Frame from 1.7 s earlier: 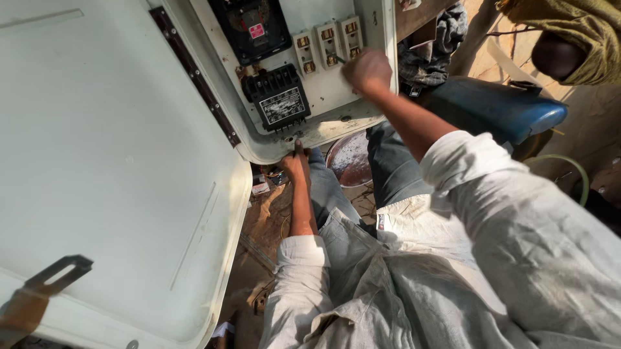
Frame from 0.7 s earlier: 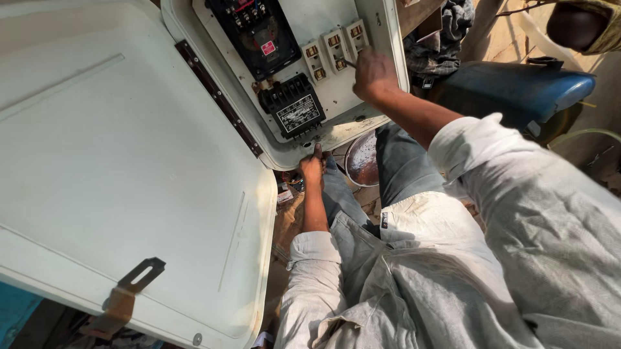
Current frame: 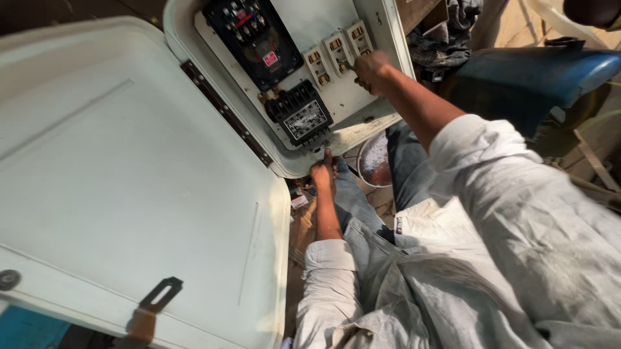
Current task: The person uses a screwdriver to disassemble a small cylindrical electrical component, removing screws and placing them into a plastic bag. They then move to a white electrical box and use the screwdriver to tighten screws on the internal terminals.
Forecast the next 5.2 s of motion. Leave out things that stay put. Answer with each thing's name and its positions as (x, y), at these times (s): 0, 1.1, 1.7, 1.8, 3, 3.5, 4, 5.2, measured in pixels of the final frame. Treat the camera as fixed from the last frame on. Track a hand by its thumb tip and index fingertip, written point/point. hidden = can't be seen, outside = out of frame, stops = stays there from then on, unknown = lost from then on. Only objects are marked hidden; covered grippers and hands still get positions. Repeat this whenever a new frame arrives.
green-handled screwdriver: (355, 70) (352, 67) (349, 63) (349, 67) (404, 113) (364, 79) (378, 78) (402, 99)
handful of small screws: hidden hidden hidden hidden (330, 128) (351, 102) (368, 89) hidden
left hand: (328, 148)/(337, 159) (325, 149)/(335, 159) (329, 146)/(338, 161) (327, 147)/(336, 159) (314, 126)/(326, 110) (334, 97)/(353, 82) (349, 86)/(365, 64) (343, 85)/(350, 88)
right hand: (365, 85)/(367, 83) (365, 83)/(370, 77) (358, 69)/(370, 55) (365, 74)/(370, 69) (384, 112)/(396, 130) (358, 102)/(357, 80) (374, 93)/(374, 77) (410, 112)/(404, 93)

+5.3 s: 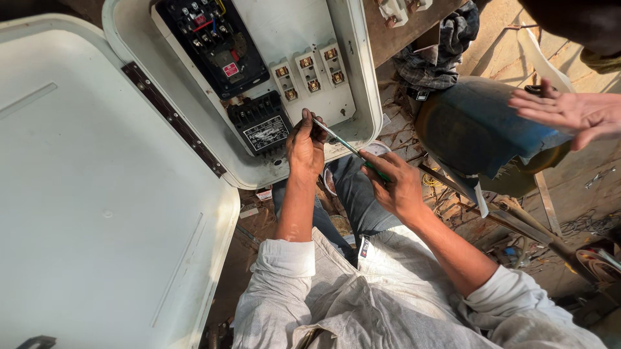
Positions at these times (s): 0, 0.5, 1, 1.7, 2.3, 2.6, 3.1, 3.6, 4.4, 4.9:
green-handled screwdriver: (355, 152) (356, 147) (357, 101) (344, 86) (342, 86) (343, 88) (350, 82) (341, 84) (345, 83) (352, 87)
left hand: (304, 115)/(312, 118) (315, 113)/(320, 119) (338, 85)/(339, 80) (320, 125)/(325, 132) (309, 150)/(313, 159) (307, 152)/(308, 158) (311, 154)/(317, 163) (308, 158)/(311, 161) (309, 155)/(308, 156) (316, 154)/(314, 157)
right hand: (363, 169)/(361, 151) (365, 164)/(363, 147) (360, 117)/(360, 102) (344, 103)/(351, 91) (342, 77)/(347, 72) (343, 92)/(349, 87) (351, 85)/(358, 96) (338, 96)/(355, 87) (348, 82)/(363, 85) (358, 92)/(368, 87)

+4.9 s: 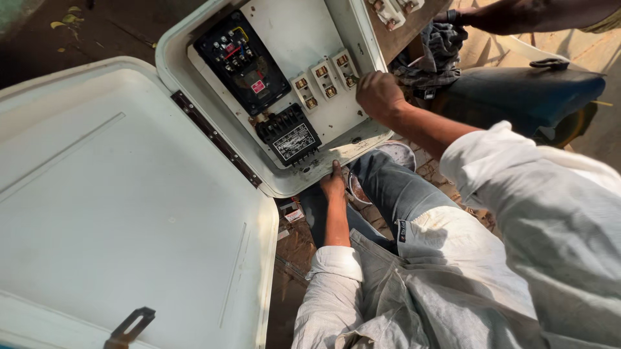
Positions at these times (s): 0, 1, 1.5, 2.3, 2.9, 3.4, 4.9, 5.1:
green-handled screwdriver: (358, 83) (357, 78) (350, 81) (350, 84) (346, 109) (339, 83) (335, 127) (320, 119)
handful of small screws: hidden hidden hidden hidden (314, 126) (335, 125) hidden hidden
left hand: (335, 155)/(334, 159) (332, 160)/(335, 164) (331, 161)/(335, 168) (335, 163)/(340, 173) (289, 129)/(307, 102) (326, 127)/(334, 116) (303, 111)/(308, 112) (304, 106)/(306, 106)
right hand: (365, 86)/(374, 80) (356, 93)/(357, 97) (359, 88)/(366, 80) (355, 92)/(361, 94) (347, 135)/(346, 127) (340, 120)/(341, 127) (350, 142)/(347, 131) (333, 137)/(328, 123)

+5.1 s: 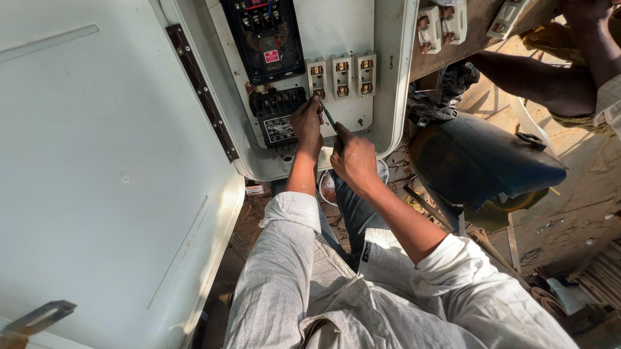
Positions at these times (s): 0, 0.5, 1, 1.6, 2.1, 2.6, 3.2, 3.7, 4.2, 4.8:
green-handled screwdriver: (332, 122) (327, 107) (324, 102) (321, 99) hidden hidden (318, 98) (318, 104) (328, 98) (323, 99)
left hand: (317, 97)/(319, 98) (321, 94)/(318, 90) (319, 99)/(328, 103) (320, 97)/(330, 100) (315, 92)/(320, 101) (315, 145)/(327, 157) (310, 165)/(314, 173) stops
right hand: (337, 146)/(338, 130) (330, 119)/(330, 115) (320, 118)/(330, 113) (327, 109)/(329, 97) (318, 102)/(324, 106) (326, 102)/(331, 102) (323, 114)/(329, 114) (322, 111)/(329, 117) (333, 105)/(342, 99) (330, 109)/(338, 110)

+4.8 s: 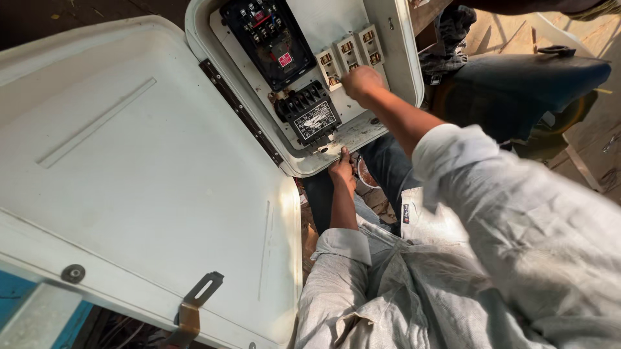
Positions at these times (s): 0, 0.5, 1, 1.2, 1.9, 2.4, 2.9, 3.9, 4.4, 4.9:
green-handled screwdriver: (341, 81) (345, 83) (339, 82) (341, 82) (338, 80) (343, 77) (376, 81) outside (417, 23) (379, 22)
left hand: (346, 145)/(351, 154) (345, 145)/(350, 156) (345, 145)/(351, 155) (346, 146)/(352, 157) (349, 146)/(355, 155) (347, 149)/(355, 157) (309, 52)/(300, 47) (303, 63)/(296, 52) (312, 58)/(304, 65) (310, 64)/(303, 69)
right hand: (350, 87)/(357, 86) (350, 81)/(352, 86) (350, 88)/(354, 86) (353, 90)/(356, 87) (347, 85)/(352, 69) (352, 85)/(356, 88) (392, 94)/(392, 101) outside (423, 30)/(411, 38) (392, 41)/(383, 52)

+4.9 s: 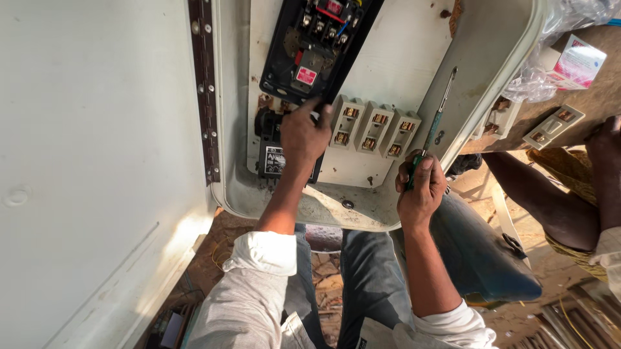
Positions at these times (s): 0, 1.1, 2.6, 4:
green-handled screwdriver: (433, 131) (287, 198) (413, 196) (386, 201)
left hand: (331, 104)/(320, 101) (272, 163)/(305, 131) (415, 152)/(440, 138) (402, 176)/(397, 167)
right hand: (431, 162)/(411, 161) (323, 95)/(336, 88) (461, 183)/(468, 174) (570, 138)/(562, 141)

